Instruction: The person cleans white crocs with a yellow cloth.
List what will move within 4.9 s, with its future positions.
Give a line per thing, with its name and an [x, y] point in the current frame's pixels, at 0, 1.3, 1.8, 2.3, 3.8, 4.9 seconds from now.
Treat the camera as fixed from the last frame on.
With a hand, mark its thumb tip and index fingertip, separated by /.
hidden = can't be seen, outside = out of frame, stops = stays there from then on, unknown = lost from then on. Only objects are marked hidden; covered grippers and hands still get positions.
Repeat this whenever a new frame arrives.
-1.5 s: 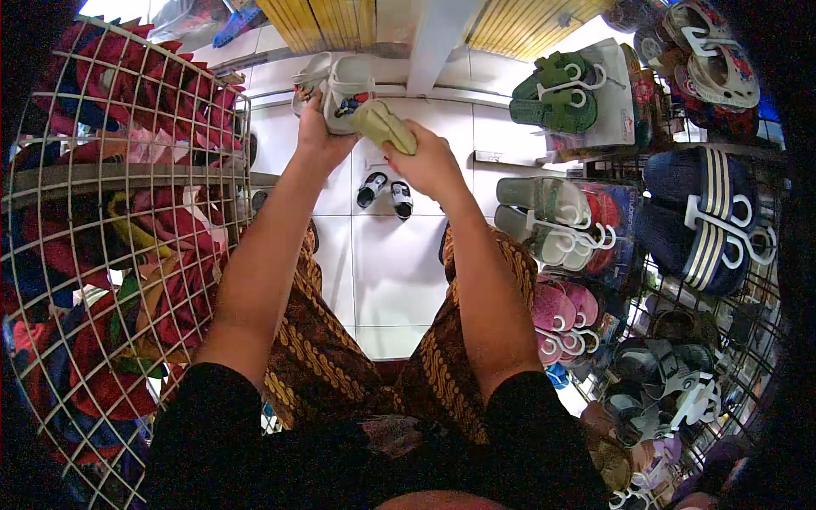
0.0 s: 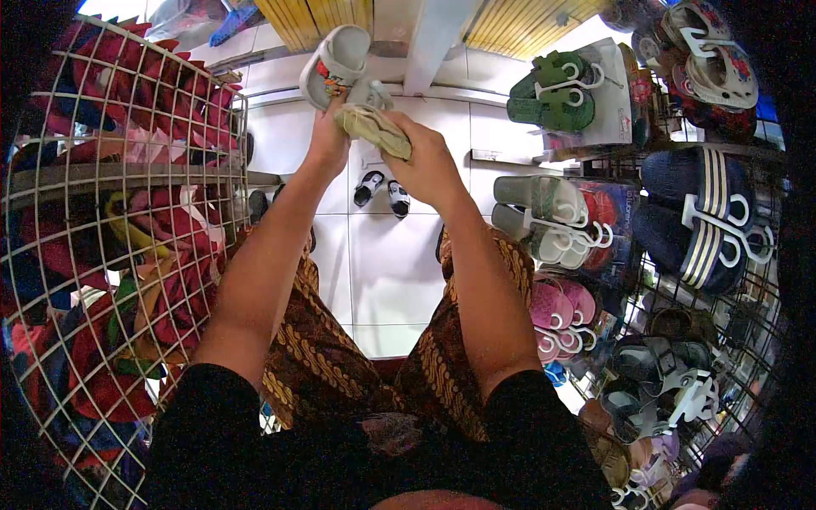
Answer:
pair of white crocs: [344, 76] [344, 79] [345, 84] [354, 92] [371, 109] [368, 100]
yellow cloth: [375, 130] [388, 140] [388, 145] [393, 144] [416, 125] [419, 108]
left hand: [347, 98]/[355, 90] [328, 76]/[364, 72] [329, 82]/[357, 79] [338, 91]/[359, 88] [360, 102]/[372, 111] [355, 94]/[372, 101]
right hand: [384, 151]/[382, 116] [402, 155]/[403, 137] [401, 158]/[404, 140] [402, 154]/[406, 136] [423, 137]/[439, 124] [410, 119]/[435, 125]

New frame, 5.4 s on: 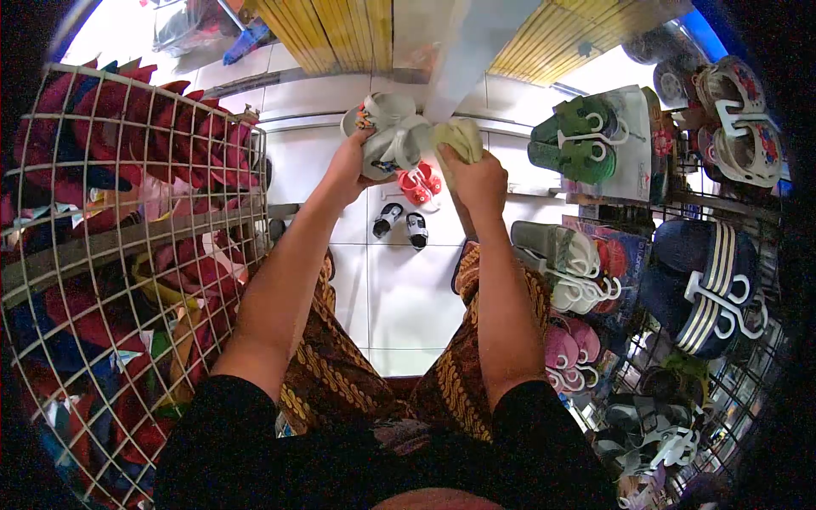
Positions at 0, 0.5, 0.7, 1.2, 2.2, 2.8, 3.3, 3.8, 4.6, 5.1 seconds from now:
pair of white crocs: [386, 136] [396, 138] [391, 154] [439, 315] [490, 423] [483, 422] [480, 440] [475, 435] [476, 422] [475, 420]
yellow cloth: [459, 139] [452, 135] [444, 157] [465, 362] [489, 479] [511, 449] [487, 464] [486, 466] [489, 459] [494, 446]
left hand: [373, 129]/[387, 133] [380, 135]/[397, 136] [382, 154]/[402, 155] [444, 311]/[459, 304] [491, 412]/[497, 396] [482, 415]/[490, 388] [479, 439]/[492, 409] [491, 420]/[495, 406] [491, 399]/[492, 388] [489, 397]/[491, 386]
right hand: [443, 148]/[464, 157] [441, 153]/[456, 124] [433, 188]/[454, 140] [445, 392]/[488, 343] [482, 487]/[502, 459] [494, 466]/[517, 444] [474, 476]/[498, 453] [481, 475]/[493, 453] [489, 469]/[500, 457] [492, 457]/[501, 446]

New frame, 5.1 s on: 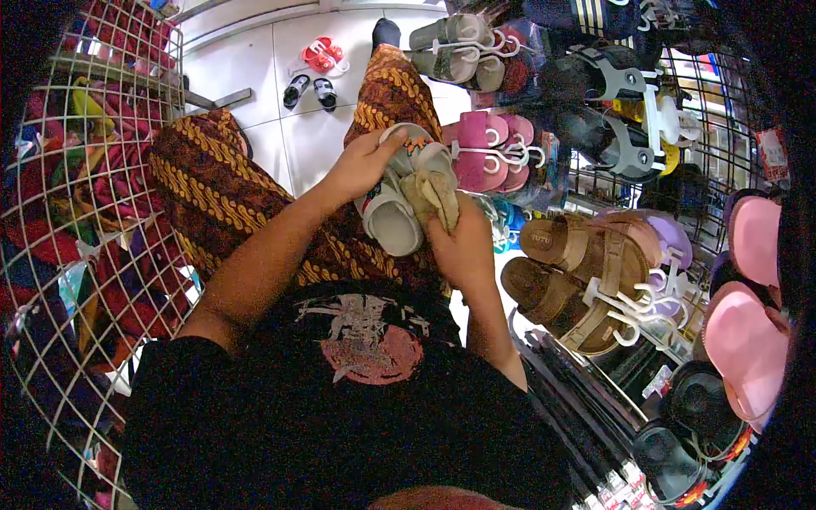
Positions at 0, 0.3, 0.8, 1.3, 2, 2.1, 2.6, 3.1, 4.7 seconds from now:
pair of white crocs: [402, 189] [403, 184] [408, 186] [403, 162] [409, 168] [410, 159] [420, 165] [403, 170] [390, 168]
yellow cloth: [432, 199] [441, 201] [426, 220] [442, 192] [467, 170] [435, 172] [491, 158] [435, 198] [410, 199]
left hand: [401, 135]/[407, 143] [398, 128]/[405, 139] [404, 130]/[413, 136] [384, 115]/[408, 125] [397, 144]/[414, 148] [399, 145]/[416, 151] [397, 148]/[415, 157] [380, 126]/[395, 138] [376, 127]/[388, 130]
right hand: [435, 216]/[442, 200] [433, 217]/[444, 199] [433, 254]/[433, 198] [439, 224]/[453, 182] [442, 188]/[457, 166] [436, 189]/[450, 169] [463, 173]/[474, 166] [445, 220]/[444, 187] [416, 215]/[422, 182]

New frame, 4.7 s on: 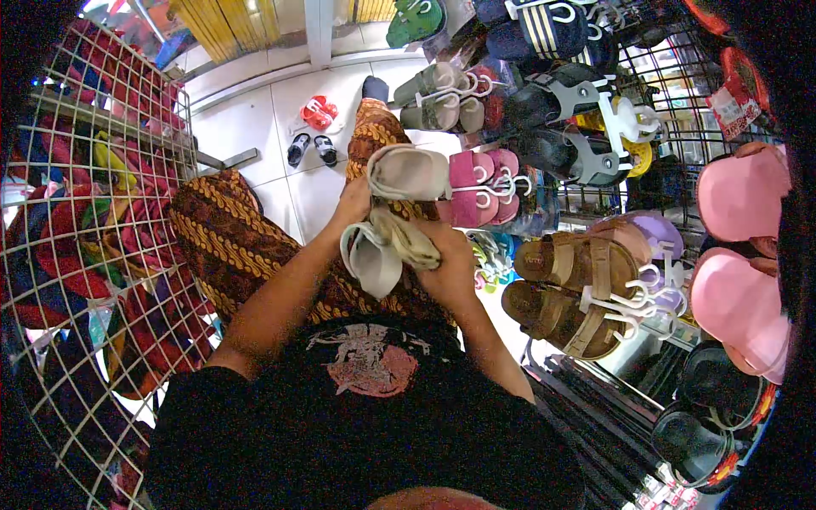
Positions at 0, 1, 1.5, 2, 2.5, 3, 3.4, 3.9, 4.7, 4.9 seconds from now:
pair of white crocs: [389, 214] [360, 184] [359, 183] [371, 176] [382, 183] [396, 192] [398, 188] [395, 218] [376, 217] [373, 208]
yellow cloth: [407, 238] [543, 460] [515, 458] [441, 253] [426, 246] [420, 245] [446, 255] [401, 235] [386, 234] [376, 250]
left hand: [373, 179]/[383, 181] [367, 176]/[373, 174] [357, 160]/[378, 178] [348, 159]/[357, 160] [353, 154]/[355, 158] [363, 163]/[367, 174] [357, 157]/[370, 169] [367, 169]/[385, 162] [363, 168]/[375, 159] [354, 152]/[373, 154]
right hand: [414, 252]/[415, 223] [528, 368]/[551, 373] [378, 465]/[359, 442] [435, 258]/[434, 221] [450, 262]/[434, 219] [456, 252]/[437, 223] [449, 270]/[446, 232] [418, 256]/[412, 218] [403, 245]/[396, 205] [396, 255]/[388, 219]

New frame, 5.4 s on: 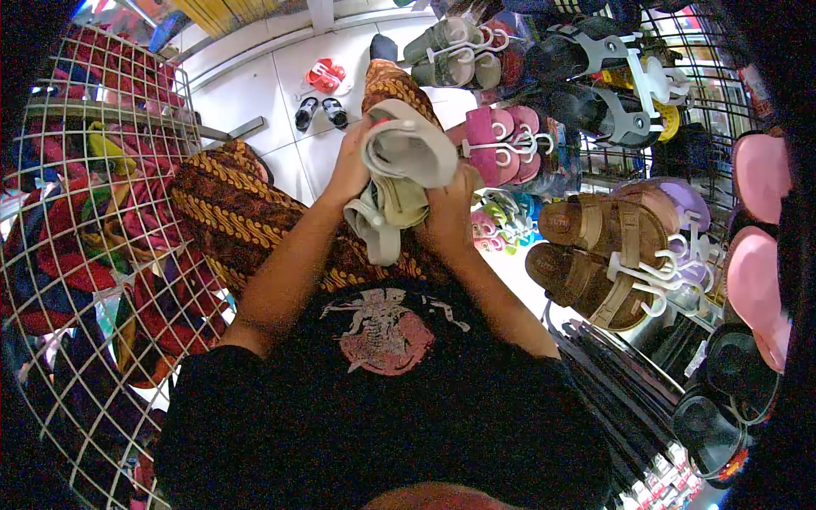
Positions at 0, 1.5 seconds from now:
pair of white crocs: [390, 180] [381, 158]
left hand: [363, 115]/[390, 121] [351, 99]/[375, 110]

